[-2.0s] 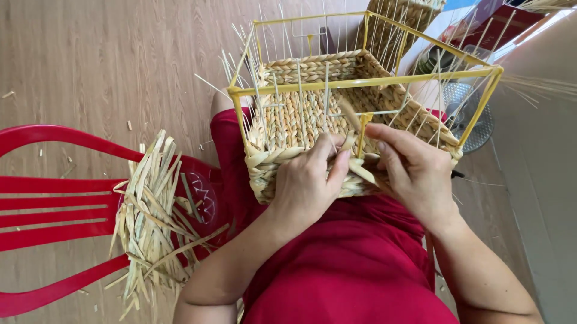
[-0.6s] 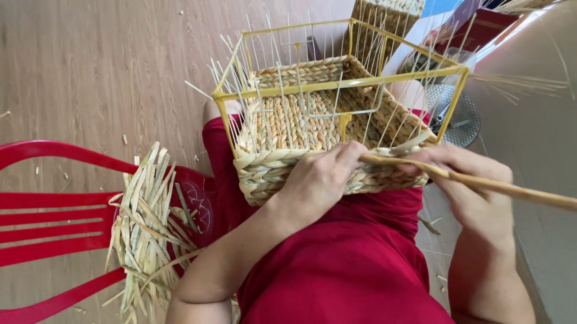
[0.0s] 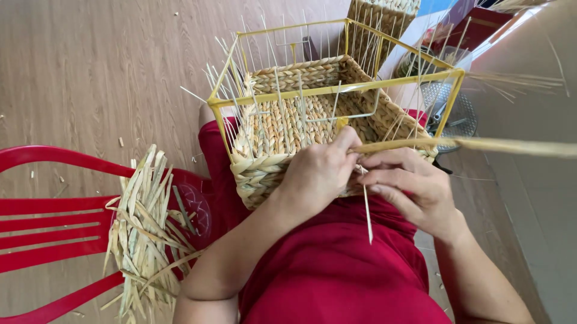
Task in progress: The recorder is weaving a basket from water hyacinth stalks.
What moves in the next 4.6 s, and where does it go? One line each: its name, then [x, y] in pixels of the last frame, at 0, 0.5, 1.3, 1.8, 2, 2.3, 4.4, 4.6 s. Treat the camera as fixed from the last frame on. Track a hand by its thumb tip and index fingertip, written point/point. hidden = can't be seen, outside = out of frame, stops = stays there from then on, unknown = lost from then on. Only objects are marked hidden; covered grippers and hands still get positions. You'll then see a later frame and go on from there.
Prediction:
tan water hyacinth stalk: [464, 143] [432, 148] [451, 174] [414, 151] [407, 152] [411, 149] hidden [399, 144]
short pale water hyacinth stalk: [361, 168] [378, 170] [390, 158] [386, 167] [386, 163] [384, 149] stops
long water hyacinth stalk: hidden hidden hidden hidden hidden hidden [113, 170] [159, 157]
left hand: [357, 153]/[354, 148] [361, 146]/[363, 143] [367, 157]/[368, 148] [382, 154]/[380, 145] [373, 147]/[372, 143] [381, 245]/[377, 228] [115, 206]/[123, 203] [147, 204]/[159, 196]
right hand: [374, 183]/[372, 174] [411, 158]/[418, 149] [390, 156]/[387, 135] [398, 156]/[411, 148] [396, 155]/[418, 153] [402, 151]/[421, 151] unknown

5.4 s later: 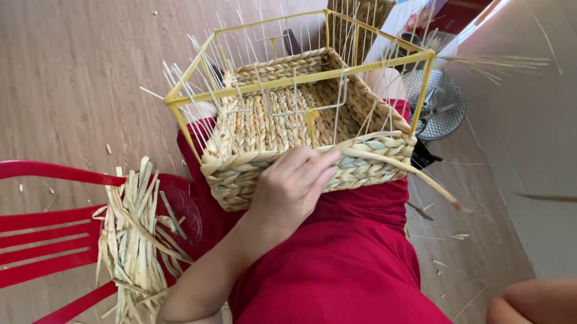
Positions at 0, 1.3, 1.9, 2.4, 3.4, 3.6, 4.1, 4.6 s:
woven basket with yellow wire frame: [302, 119] [291, 122] stops
tan water hyacinth stalk: [406, 168] [360, 168] [366, 160] [374, 162] [373, 160] [378, 159] hidden hidden
long water hyacinth stalk: hidden [379, 156] [402, 126] [461, 142] [435, 148] [398, 159] [470, 154] [463, 167]
left hand: [332, 173]/[335, 156] [344, 148]/[338, 140] [351, 155]/[349, 148] [353, 145]/[350, 141] [368, 145]/[366, 129] [375, 153]/[373, 140] [367, 159]/[368, 148] [375, 147]/[372, 141]

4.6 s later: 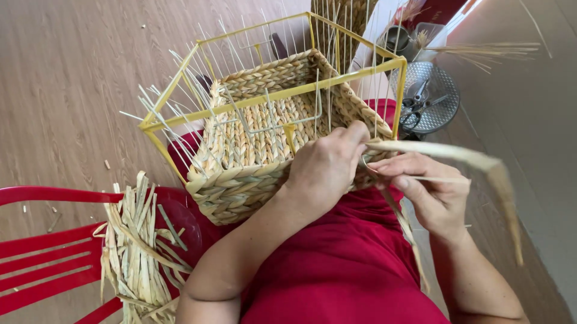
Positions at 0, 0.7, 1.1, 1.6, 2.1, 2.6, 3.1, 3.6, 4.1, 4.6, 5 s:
woven basket with yellow wire frame: [281, 124] [279, 124] [280, 125] [280, 125] [286, 127] [292, 128] [292, 137] [292, 137] [292, 137] [300, 119] [283, 132]
long water hyacinth stalk: [460, 155] [395, 203] [482, 152] [437, 181] [403, 135] [393, 141] [394, 139] [394, 139] [394, 139] [426, 124] [424, 134]
long broad water hyacinth stalk: hidden hidden hidden hidden hidden hidden hidden [139, 219] [76, 234] [116, 207] [389, 197]
long twisted water hyacinth stalk: [406, 229] [391, 150] [422, 184] [413, 210] [416, 191] stops
left hand: [363, 145]/[359, 139] [347, 150]/[341, 136] [376, 152]/[372, 143] [366, 141]/[364, 133] [380, 143]/[383, 128] [352, 157]/[347, 135] [118, 228]/[117, 224] [154, 218]/[150, 216] [66, 227]/[61, 223] [138, 227]/[152, 215] [360, 224]/[359, 205]
right hand: [403, 173]/[396, 165] [400, 170]/[385, 161] [413, 147]/[399, 133] [385, 135]/[382, 127] [409, 137]/[421, 117] [427, 134]/[433, 127] unknown

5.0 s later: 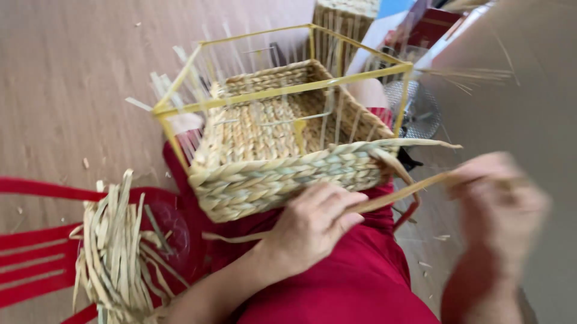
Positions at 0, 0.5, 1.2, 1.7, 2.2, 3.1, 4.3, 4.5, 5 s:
woven basket with yellow wire frame: [293, 128] [293, 121] [289, 122] [287, 120] [287, 124] [281, 129] [278, 130] [279, 129] [288, 129]
long water hyacinth stalk: [419, 142] [421, 142] [396, 147] [421, 132] [388, 158] [381, 165] [405, 149] stops
long broad water hyacinth stalk: [388, 198] [411, 174] [445, 137] [401, 147] [439, 127] [401, 199] [371, 112] [371, 106] [416, 111]
long twisted water hyacinth stalk: [410, 189] [414, 188] [408, 188] [386, 167] [409, 175] stops
left hand: [363, 221]/[362, 203] [383, 151]/[384, 132] [367, 165]/[371, 160] [376, 137]/[370, 127] [384, 151]/[373, 143] [371, 137]/[363, 133] [337, 132]/[346, 123] [329, 153]/[332, 120] [371, 164]/[387, 154]

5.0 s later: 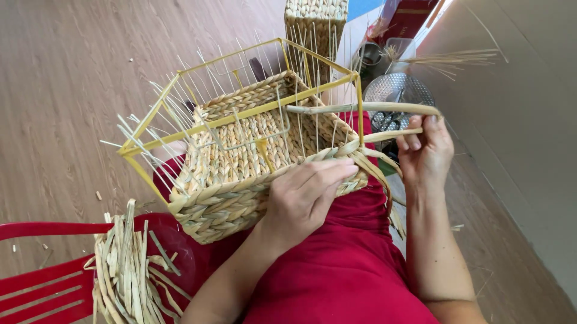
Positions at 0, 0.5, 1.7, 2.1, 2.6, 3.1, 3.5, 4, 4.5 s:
long broad water hyacinth stalk: [397, 108] [429, 130] [304, 239] [309, 233] [309, 235] [303, 246] [303, 246] [270, 120] [196, 128]
long twisted water hyacinth stalk: [383, 182] [383, 182] [378, 133] [392, 94] [388, 103] [367, 103] [307, 171] [291, 250] [282, 257]
left hand: [339, 178]/[350, 168] [351, 165]/[359, 144] [348, 157]/[362, 131] [350, 133]/[350, 115] [353, 124]/[340, 88] [343, 158]/[336, 126] [298, 204]/[294, 212] [271, 262]/[271, 273] [345, 148]/[346, 142]
right hand: [431, 113]/[423, 113] [439, 121]/[426, 126] [359, 131]/[361, 123] [361, 129]/[366, 121] [367, 147]/[370, 120] [366, 148]/[369, 128] [366, 168]/[361, 142] [354, 146]/[356, 129] [359, 136]/[359, 126]

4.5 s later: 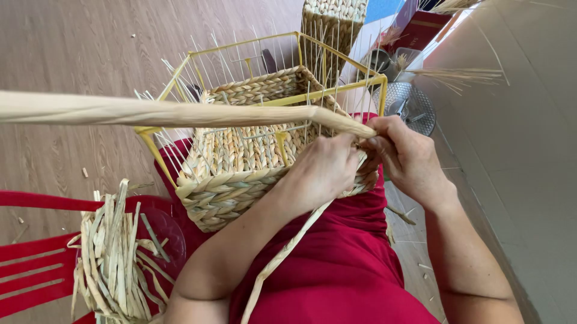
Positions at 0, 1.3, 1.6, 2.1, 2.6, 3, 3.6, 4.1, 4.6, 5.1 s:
long broad water hyacinth stalk: [207, 114] [249, 269] [263, 222] [287, 193] [261, 103] [227, 200] [236, 194] [233, 201] [218, 223] [214, 212]
long twisted water hyacinth stalk: [284, 252] [213, 233] [324, 165] [324, 169] [324, 173] [333, 169] [333, 162] [341, 157] [204, 188] [196, 179]
left hand: [354, 149]/[355, 143] [340, 171]/[332, 159] [304, 140]/[328, 152] [347, 137]/[352, 130] [316, 164]/[314, 138] [337, 192]/[331, 175] [336, 167]/[328, 158] [326, 167]/[324, 156] [311, 163]/[313, 155] [310, 160]/[313, 155]
right hand: [370, 138]/[371, 128] [373, 161]/[365, 135] [348, 152]/[354, 138] [368, 138]/[364, 130] [347, 149]/[338, 136] [349, 140]/[354, 135] [345, 146]/[346, 140] [358, 145]/[358, 135] [334, 155]/[333, 144] [338, 158]/[334, 147]

